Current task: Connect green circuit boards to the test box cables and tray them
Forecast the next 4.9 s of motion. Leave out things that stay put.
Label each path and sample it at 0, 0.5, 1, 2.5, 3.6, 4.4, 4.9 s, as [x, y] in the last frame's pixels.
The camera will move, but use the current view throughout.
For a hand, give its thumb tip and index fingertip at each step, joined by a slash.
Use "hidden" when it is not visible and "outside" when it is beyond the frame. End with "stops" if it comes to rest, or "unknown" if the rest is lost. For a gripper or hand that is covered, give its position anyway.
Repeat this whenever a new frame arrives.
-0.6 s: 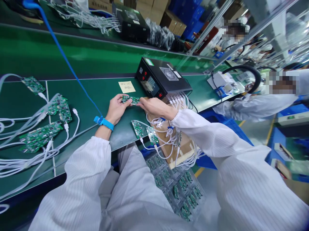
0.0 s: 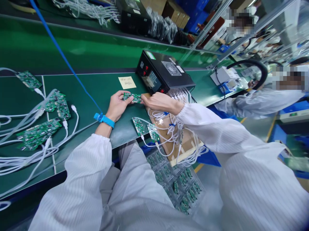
green circuit board: [132, 98] [133, 98] [134, 98] [117, 108] [156, 118] [154, 117] [155, 112]
left hand: [135, 97]/[130, 93] [136, 97]/[130, 94] [134, 97]/[130, 93] [119, 95]/[123, 95] [161, 117]/[161, 111] [156, 117]/[157, 115] [155, 109]/[155, 110]
right hand: [141, 103]/[145, 100] [141, 105]/[146, 100] [142, 103]/[144, 101] [133, 115]/[137, 106] [168, 116]/[160, 123] [157, 119]/[151, 120] [156, 122]/[149, 123]

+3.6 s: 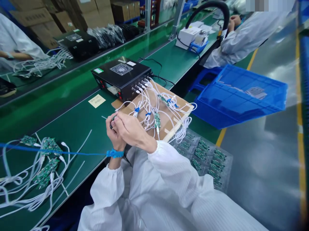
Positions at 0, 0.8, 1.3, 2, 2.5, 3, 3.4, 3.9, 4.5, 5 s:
green circuit board: [113, 122] [116, 121] [114, 117] [113, 118] [109, 120] [108, 122] [103, 118] [104, 119] [101, 129] [109, 140]
green circuit board: [127, 130] [127, 130] [127, 130] [115, 125] [116, 123] [127, 119] [123, 116] [114, 108] hidden hidden
white test cable: hidden hidden hidden [129, 130] [128, 130] [131, 128] [126, 125] [125, 130] [124, 141] [124, 141]
left hand: [115, 120]/[117, 114] [117, 120]/[120, 118] [110, 116]/[115, 115] [105, 110]/[110, 111] [101, 105]/[108, 106] [115, 112]/[118, 117] [111, 107]/[115, 114] [94, 99]/[98, 106] [97, 113]/[107, 118] [113, 124]/[119, 126]
right hand: [115, 117]/[114, 125] [117, 122]/[115, 124] [116, 125]/[114, 128] [125, 130]/[123, 133] [122, 128]/[122, 130] [125, 126]/[125, 130] [122, 124]/[122, 126] [121, 132]/[122, 131] [140, 141]/[138, 117] [155, 113]/[162, 113]

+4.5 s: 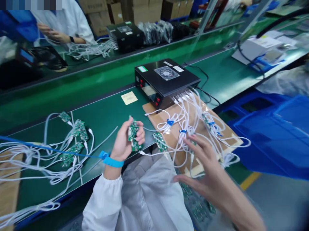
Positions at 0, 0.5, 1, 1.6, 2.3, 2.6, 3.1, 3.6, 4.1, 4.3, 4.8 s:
green circuit board: [134, 135] [138, 151] [198, 142] [227, 150] [196, 127] [192, 125] [196, 128] [206, 109] [212, 104] [209, 100] [217, 99]
green circuit board: [192, 143] [192, 143] [220, 149] [226, 148] [200, 135] [197, 128] hidden hidden hidden hidden hidden
green circuit board: [206, 121] [206, 121] [206, 121] [206, 121] [206, 121] [206, 121] [206, 121] [207, 116] [209, 111] [204, 108] [209, 104]
white test cable: [190, 163] [190, 163] [211, 160] [212, 155] [212, 150] [214, 148] [201, 155] hidden hidden hidden hidden
white test cable: hidden hidden hidden [251, 142] [251, 142] [251, 142] [251, 142] [229, 131] [239, 130] [228, 125] [222, 121]
left hand: [135, 117]/[142, 125] [149, 136]/[152, 138] [220, 145]/[214, 137] [233, 153]/[239, 149] [215, 124]/[199, 121] [204, 117]/[193, 117] [207, 103]/[201, 111] [228, 110]/[215, 105] [233, 102]/[218, 104] [233, 91]/[213, 97] [249, 96]/[220, 99]
right hand: [172, 166]/[179, 137] [197, 136]/[200, 136] [250, 142]/[237, 153] [245, 151]/[227, 158] [212, 146]/[206, 147] [215, 146]/[206, 145] [210, 145]/[206, 132] [218, 107]/[215, 115] [240, 106]/[232, 117] [223, 117]/[220, 121] [221, 119]/[212, 118]

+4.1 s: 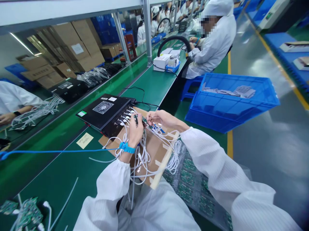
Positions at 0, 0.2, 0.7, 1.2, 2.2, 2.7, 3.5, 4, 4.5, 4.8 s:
green circuit board: [136, 120] [130, 119] [127, 119] [106, 132] [73, 153] [83, 171] [84, 176] [85, 181] [89, 191] [100, 186]
green circuit board: [145, 121] [141, 121] [142, 117] [126, 122] [72, 138] [75, 161] [78, 166] [80, 171] hidden hidden
white test cable: [157, 130] [152, 129] [152, 126] [142, 130] [146, 129] hidden hidden hidden hidden hidden
left hand: [142, 114]/[142, 116] [135, 109]/[136, 114] [137, 112]/[133, 116] [115, 120]/[113, 122] [80, 122]/[89, 135] [70, 147]/[73, 152] [75, 153]/[78, 159] [76, 159]/[80, 163] [88, 169]/[90, 170] [106, 172]/[104, 168]
right hand: [149, 114]/[151, 122] [147, 125]/[151, 127] [150, 125]/[149, 125] [137, 131]/[137, 129] [145, 131]/[148, 134] [136, 121]/[135, 125] [130, 119]/[128, 121] [132, 121]/[132, 123] [123, 170]/[128, 163] [125, 168]/[126, 168]

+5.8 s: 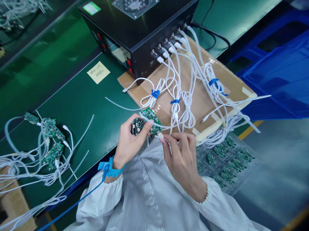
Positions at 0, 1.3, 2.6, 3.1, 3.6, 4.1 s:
green circuit board: [138, 126] [154, 127] [102, 128] [104, 135] [102, 137] [94, 147]
green circuit board: [151, 121] [171, 116] [112, 116] [111, 123] [109, 124] [106, 113]
white test cable: [162, 138] [178, 126] [191, 101] hidden hidden hidden
left hand: [153, 120]/[148, 126] [158, 127]/[174, 117] [111, 116]/[105, 116] [108, 122]/[108, 123] [105, 122]/[107, 126] [91, 136]/[96, 126]
right hand: [163, 140]/[162, 136] [177, 121]/[171, 126] [192, 77]/[183, 89] [181, 49]/[178, 58] [139, 97]/[146, 97] [113, 118]/[116, 115]

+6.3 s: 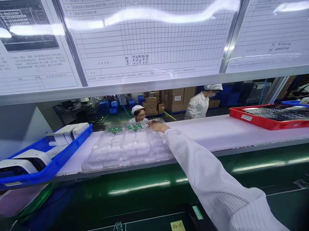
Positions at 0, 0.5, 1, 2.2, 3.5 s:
right hand: [151, 127]/[148, 127] [155, 129]/[153, 127] outside unknown

